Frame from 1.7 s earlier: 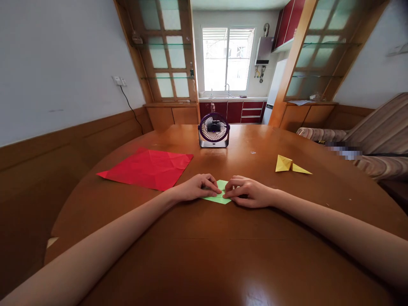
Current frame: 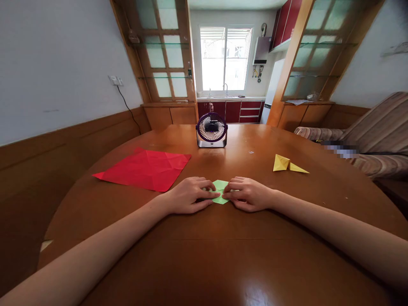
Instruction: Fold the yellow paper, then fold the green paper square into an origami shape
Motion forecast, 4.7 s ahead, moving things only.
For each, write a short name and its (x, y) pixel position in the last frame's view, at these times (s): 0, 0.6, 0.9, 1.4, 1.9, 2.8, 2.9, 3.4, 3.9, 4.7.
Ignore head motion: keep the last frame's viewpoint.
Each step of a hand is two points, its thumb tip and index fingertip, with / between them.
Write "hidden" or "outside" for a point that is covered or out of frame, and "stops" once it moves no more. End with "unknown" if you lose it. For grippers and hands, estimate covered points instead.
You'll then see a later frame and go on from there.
left hand: (211, 201)/(221, 198) (212, 202)/(221, 200) (212, 202)/(221, 200) (215, 205)/(223, 199) (214, 199)/(209, 206) (213, 203)/(219, 200) (213, 203)/(218, 201) (212, 199)/(208, 207) (208, 198)/(205, 207) (215, 198)/(219, 197)
right hand: (234, 202)/(224, 202) (236, 201)/(229, 201) (237, 200)/(242, 201) (239, 192)/(235, 196) (236, 197)/(241, 201) (233, 200)/(225, 202) (233, 201)/(224, 201) (234, 200)/(223, 201) (236, 198)/(232, 201) (234, 183)/(227, 183)

